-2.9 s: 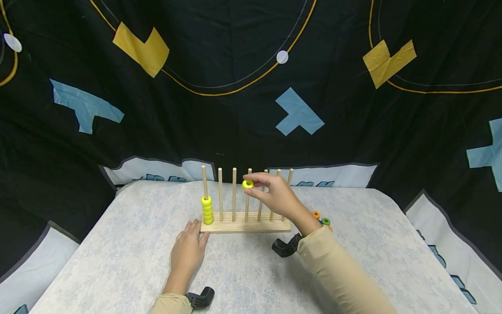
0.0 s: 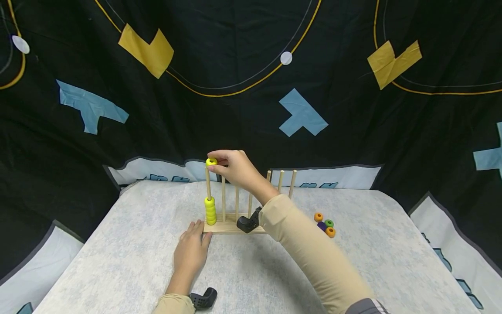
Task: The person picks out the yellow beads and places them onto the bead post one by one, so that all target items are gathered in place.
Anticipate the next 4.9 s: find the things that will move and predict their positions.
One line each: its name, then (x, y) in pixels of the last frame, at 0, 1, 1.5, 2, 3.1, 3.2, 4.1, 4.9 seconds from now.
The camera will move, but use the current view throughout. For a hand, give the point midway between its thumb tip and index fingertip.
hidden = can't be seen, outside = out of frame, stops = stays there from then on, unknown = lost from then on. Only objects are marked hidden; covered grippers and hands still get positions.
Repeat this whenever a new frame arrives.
yellow bead: (211, 163) (209, 195) stops
right hand: (203, 163) (199, 167) (208, 167) (215, 184) (255, 221) (258, 220) (311, 220) (318, 237)

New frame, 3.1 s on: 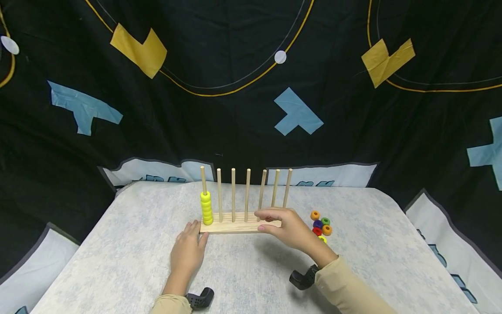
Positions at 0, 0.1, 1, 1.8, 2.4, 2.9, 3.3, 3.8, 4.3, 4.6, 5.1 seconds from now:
yellow bead: (322, 239) (322, 239) (322, 239) (322, 239) (321, 242) (322, 241) (324, 240) (326, 238) (322, 234) (310, 231) (281, 230)
right hand: (251, 221) (254, 220) (307, 219) (315, 236) (313, 238) (313, 239) (314, 238) (315, 236) (311, 231) (300, 230) (272, 228)

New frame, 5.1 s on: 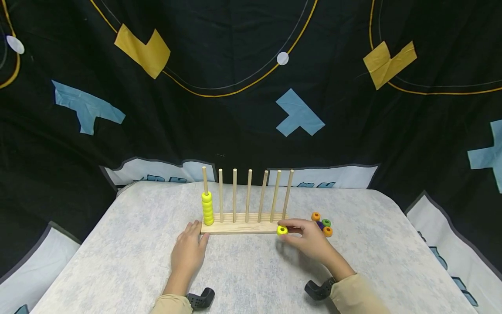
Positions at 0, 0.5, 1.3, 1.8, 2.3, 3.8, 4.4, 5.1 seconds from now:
yellow bead: (282, 230) (262, 222) (248, 187) (243, 170) (233, 163) (204, 164) (206, 190) (206, 190)
right hand: (273, 229) (253, 222) (240, 189) (235, 171) (225, 163) (196, 166) (202, 167) (222, 194)

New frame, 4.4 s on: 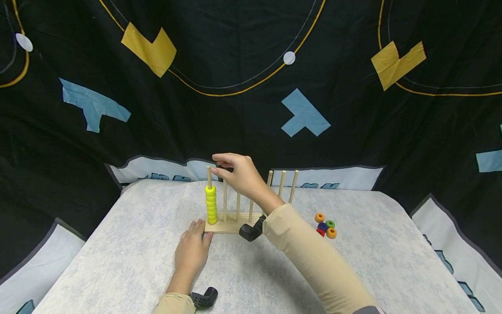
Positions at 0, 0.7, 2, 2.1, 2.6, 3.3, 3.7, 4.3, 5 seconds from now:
yellow bead: hidden hidden hidden (325, 258) (325, 258) (325, 255) (324, 254) (299, 248) (260, 230)
right hand: (207, 166) (227, 194) (274, 227) (284, 226) (310, 240) (311, 252) (310, 252) (286, 246) (249, 230)

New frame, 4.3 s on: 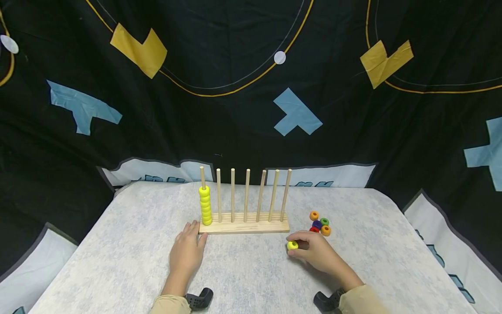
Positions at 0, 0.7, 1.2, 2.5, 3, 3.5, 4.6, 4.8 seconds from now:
yellow bead: (293, 246) (253, 230) (244, 200) (228, 158) (210, 160) (204, 162) (202, 169) (202, 170)
right hand: (280, 245) (243, 230) (234, 201) (218, 158) (200, 162) (194, 164) (193, 169) (194, 169)

